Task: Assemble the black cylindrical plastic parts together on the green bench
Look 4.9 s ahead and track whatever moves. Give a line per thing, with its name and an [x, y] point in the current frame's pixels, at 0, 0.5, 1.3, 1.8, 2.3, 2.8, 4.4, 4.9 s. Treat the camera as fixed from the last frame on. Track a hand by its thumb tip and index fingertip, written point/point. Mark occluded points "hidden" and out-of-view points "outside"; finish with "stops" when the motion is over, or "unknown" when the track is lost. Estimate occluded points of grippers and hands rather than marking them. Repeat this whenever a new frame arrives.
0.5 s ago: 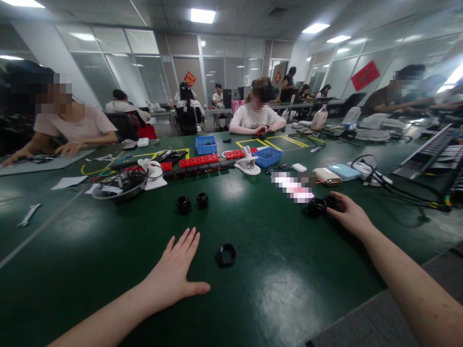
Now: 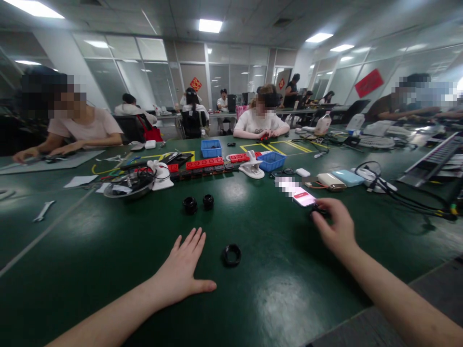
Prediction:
black plastic hex ring nut: [231, 255] [229, 251] hidden hidden hidden hidden [357, 220] [359, 221]
right hand: [312, 215]/[312, 204] [223, 259]/[222, 246] [341, 256]/[331, 239] [349, 222]/[348, 215] [346, 214]/[346, 209] [345, 218]/[346, 213] [341, 219]/[353, 210] [344, 218]/[350, 216]

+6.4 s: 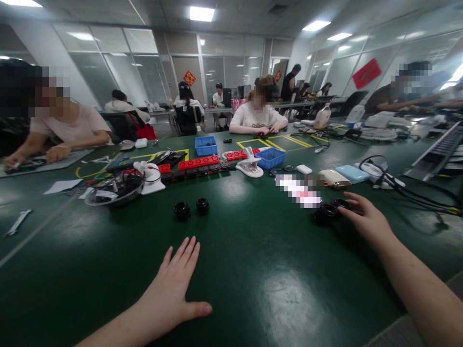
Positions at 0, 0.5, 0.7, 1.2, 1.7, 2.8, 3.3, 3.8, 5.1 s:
black cylindrical threaded connector: [182, 211] [182, 211] [182, 211] [177, 213] [179, 305] [204, 313] [210, 315] [207, 305] [209, 306]
right hand: [339, 205]/[344, 194] [323, 203]/[331, 183] [216, 213]/[216, 190] [165, 223]/[171, 214] [170, 331]/[164, 299] outside/[194, 311] outside/[193, 300] [203, 346]/[194, 297] [203, 335]/[190, 301]

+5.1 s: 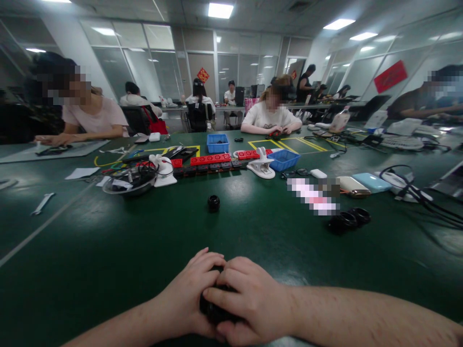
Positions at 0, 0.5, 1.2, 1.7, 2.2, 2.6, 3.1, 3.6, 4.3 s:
black cylindrical threaded connector: [218, 304] [216, 305] [220, 305] [217, 307] [216, 304] [219, 309] [213, 308] [218, 313] [214, 308]
left hand: [217, 337]/[233, 282] [219, 335]/[233, 278] [220, 333]/[237, 276] [217, 339]/[235, 282] [219, 330]/[230, 293] [219, 333]/[237, 279] [222, 335]/[235, 284] [222, 335]/[235, 283] [225, 338]/[238, 279]
right hand: [217, 333]/[203, 297] [220, 338]/[206, 322] outside/[208, 309] [220, 336]/[210, 316] outside outside/[215, 294] [221, 341]/[211, 338] outside/[206, 319] [220, 336]/[205, 331]

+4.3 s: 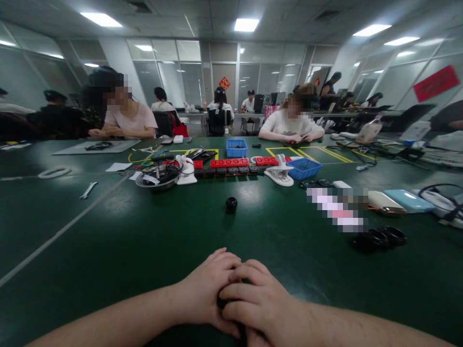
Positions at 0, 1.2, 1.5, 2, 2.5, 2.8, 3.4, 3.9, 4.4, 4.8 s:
left hand: [240, 336]/[254, 281] [239, 339]/[252, 286] [238, 333]/[253, 283] [234, 336]/[254, 279] [235, 338]/[249, 276] [232, 325]/[248, 275] [234, 335]/[253, 280] stops
right hand: [239, 331]/[224, 323] [234, 335]/[224, 326] outside/[226, 335] [229, 335]/[228, 290] [234, 333]/[222, 319] [236, 337]/[221, 326] [228, 329]/[234, 294] [242, 342]/[234, 328] [238, 340]/[234, 282] [240, 334]/[228, 310]

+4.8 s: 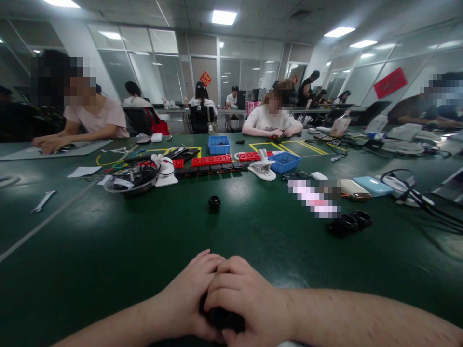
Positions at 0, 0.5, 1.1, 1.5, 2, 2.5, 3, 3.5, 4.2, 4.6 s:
black cylindrical threaded connector: [219, 312] [218, 309] [223, 305] [220, 308] [218, 305] [222, 302] [217, 305] [217, 304] [223, 300] [219, 304]
right hand: [222, 340]/[209, 316] outside/[219, 339] outside/[218, 287] [221, 329]/[211, 313] [228, 335]/[220, 346] [216, 337]/[213, 281] [223, 318]/[204, 304] [229, 318]/[212, 326] [220, 325]/[211, 282] [222, 329]/[209, 303]

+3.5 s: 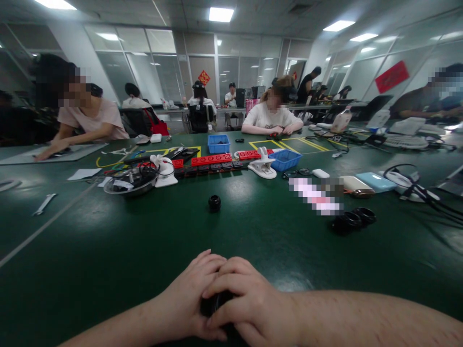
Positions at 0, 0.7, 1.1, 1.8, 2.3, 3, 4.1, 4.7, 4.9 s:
right hand: [230, 321]/[213, 329] [221, 328]/[211, 284] [223, 332]/[209, 305] outside/[209, 342] [215, 333]/[211, 293] [229, 346]/[216, 338] [222, 331]/[210, 311] [230, 335]/[203, 331] [226, 342]/[205, 300]

